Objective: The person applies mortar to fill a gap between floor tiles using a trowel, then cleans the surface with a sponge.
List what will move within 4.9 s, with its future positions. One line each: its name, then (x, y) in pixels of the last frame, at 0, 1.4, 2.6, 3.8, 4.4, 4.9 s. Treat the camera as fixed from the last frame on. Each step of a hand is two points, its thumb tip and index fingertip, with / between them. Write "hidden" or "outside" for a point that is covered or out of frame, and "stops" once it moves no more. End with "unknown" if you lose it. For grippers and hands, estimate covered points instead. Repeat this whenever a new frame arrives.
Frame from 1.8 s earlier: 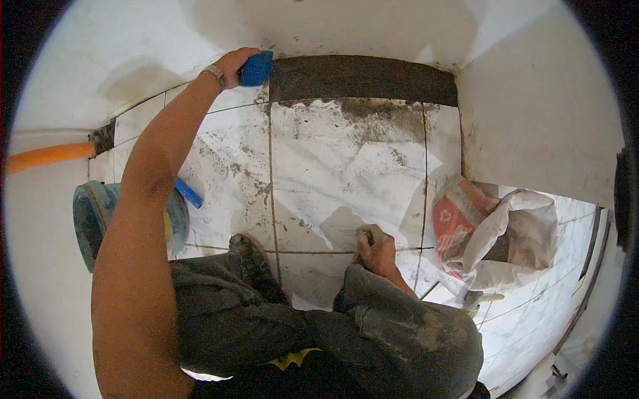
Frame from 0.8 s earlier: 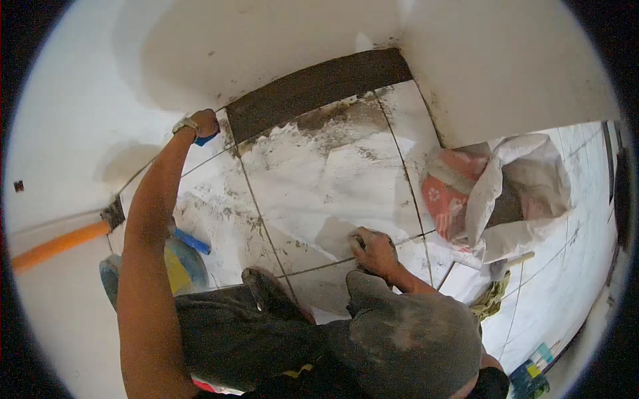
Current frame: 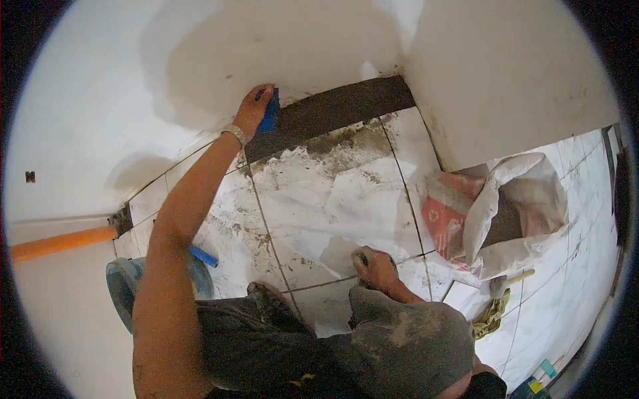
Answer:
blue sponge: (270, 113) (141, 314) (315, 115) (316, 90) (318, 95) (321, 100)
left hand: (271, 90)/(271, 92) (133, 304)/(138, 297) (315, 99)/(317, 100) (312, 99)/(310, 86) (318, 105)/(319, 101) (324, 104)/(326, 99)

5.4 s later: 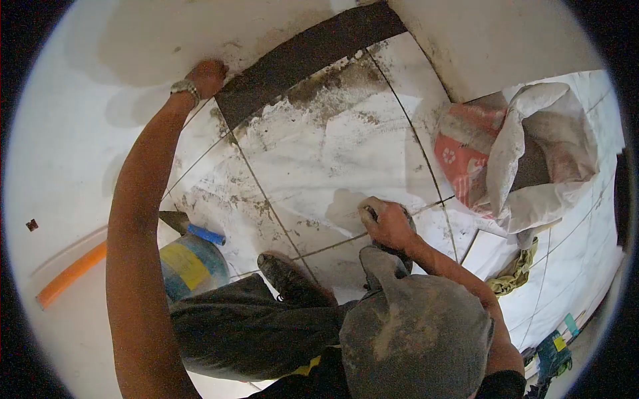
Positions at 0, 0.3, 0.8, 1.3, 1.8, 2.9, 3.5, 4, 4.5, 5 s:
blue sponge: (227, 78) (194, 103) (180, 124) (169, 144) (142, 199) (161, 173) (163, 175) (155, 187) (156, 182) (152, 181)
left hand: (221, 73)/(219, 72) (200, 92)/(201, 88) (205, 82)/(199, 87) (177, 138)/(171, 136) (142, 186)/(142, 179) (156, 154)/(162, 160) (158, 160)/(166, 158) (148, 168)/(155, 173) (151, 166)/(155, 161) (145, 163)/(151, 166)
right hand: (365, 214)/(366, 207) (364, 215)/(365, 208) (364, 215)/(366, 208) (365, 219)/(364, 209) (513, 152)/(515, 145) (497, 94)/(496, 110) (224, 83)/(229, 82) (352, 31)/(349, 24) (342, 31)/(351, 29) (229, 93)/(236, 94)

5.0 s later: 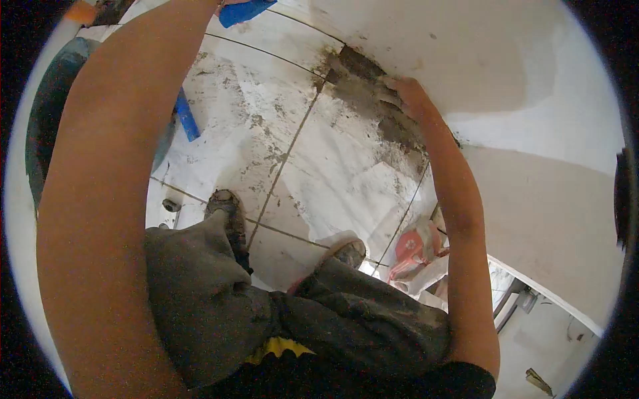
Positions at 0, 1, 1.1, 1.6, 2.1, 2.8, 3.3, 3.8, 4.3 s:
blue sponge: (244, 11) (215, 14) (211, 16) (229, 18) (242, 21) (238, 16) (236, 12) (244, 6) (261, 5)
left hand: outside/(262, 3) (248, 1)/outside (243, 2)/(231, 2) (264, 4)/(250, 5) (275, 10)/(255, 17) (261, 4)/(260, 3) outside outside outside
right hand: (389, 83)/(382, 86) (448, 261)/(447, 255) (438, 277)/(442, 272) (439, 272)/(431, 269) (473, 179)/(467, 183) (391, 92)/(387, 90) (353, 73)/(352, 72) (360, 70)/(357, 62) (394, 90)/(396, 87)

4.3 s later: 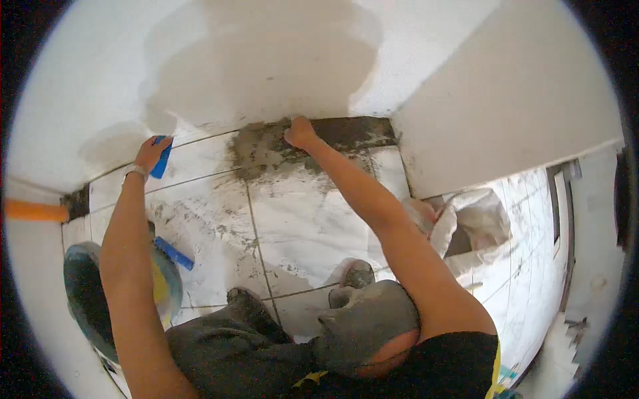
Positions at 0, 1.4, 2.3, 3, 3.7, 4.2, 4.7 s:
blue sponge: (162, 159) (147, 177) (151, 170) (153, 167) (151, 166) (143, 175) (147, 169)
left hand: (169, 139)/(168, 144) (156, 157)/(155, 159) (159, 149)/(158, 154) (164, 147)/(158, 148) (161, 144)/(158, 147) (157, 156)/(149, 155) (158, 149)/(155, 147)
right hand: (288, 136)/(290, 132) (459, 209)/(453, 211) (325, 147)/(321, 146) (346, 132)/(352, 130) (371, 124)/(373, 123) (460, 199)/(460, 195) (439, 228)/(438, 229)

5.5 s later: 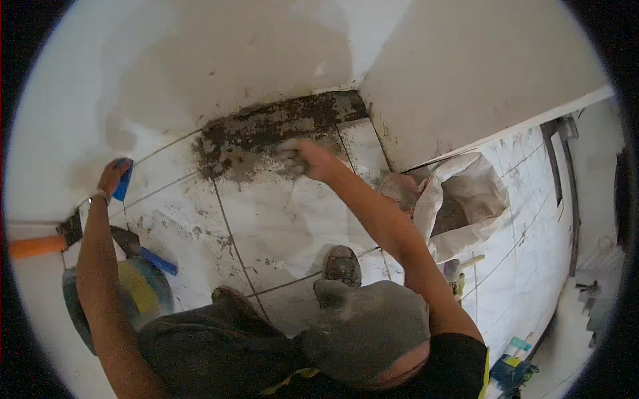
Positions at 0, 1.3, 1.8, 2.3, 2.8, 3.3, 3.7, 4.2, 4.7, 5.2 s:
blue sponge: (124, 181) (118, 182) (123, 176) (112, 196) (123, 173) (121, 192) (124, 188) (127, 178) (119, 192) (122, 182)
left hand: (129, 162)/(129, 165) (122, 163)/(120, 164) (128, 154)/(125, 158) (119, 179)/(113, 177) (129, 153)/(126, 155) (126, 171)/(121, 169) (126, 167)/(124, 170) (128, 157)/(127, 159) (122, 172)/(116, 171) (126, 163)/(122, 161)
right hand: (292, 148)/(286, 149) (325, 120)/(330, 110) (262, 159)/(255, 151) (403, 169)/(405, 160) (440, 212)/(440, 215) (415, 169)/(410, 176) (236, 147)/(238, 147) (237, 145)/(237, 145) (345, 104)/(349, 104) (363, 127)/(363, 114)

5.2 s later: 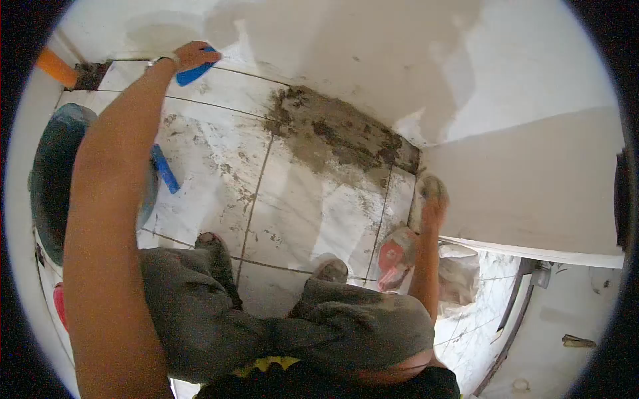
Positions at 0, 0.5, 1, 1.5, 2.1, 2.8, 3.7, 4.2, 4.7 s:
blue sponge: (196, 70) (200, 68) (185, 79) (192, 77) (202, 66) (179, 72) (224, 60) (204, 67) hidden
left hand: (218, 57)/(209, 52) (225, 57)/(215, 53) (205, 65)/(201, 65) (215, 59)/(205, 59) (222, 50)/(214, 54) (201, 55)/(196, 56) (245, 53)/(239, 47) (232, 60)/(219, 54) (264, 69)/(255, 59)
right hand: (429, 186)/(432, 176) (421, 288)/(424, 288) (442, 245)/(436, 240) (306, 114)/(305, 113) (385, 155)/(389, 149) (387, 161)/(392, 154) (397, 150)/(407, 154) (388, 158)/(393, 148) (259, 139)/(257, 126)

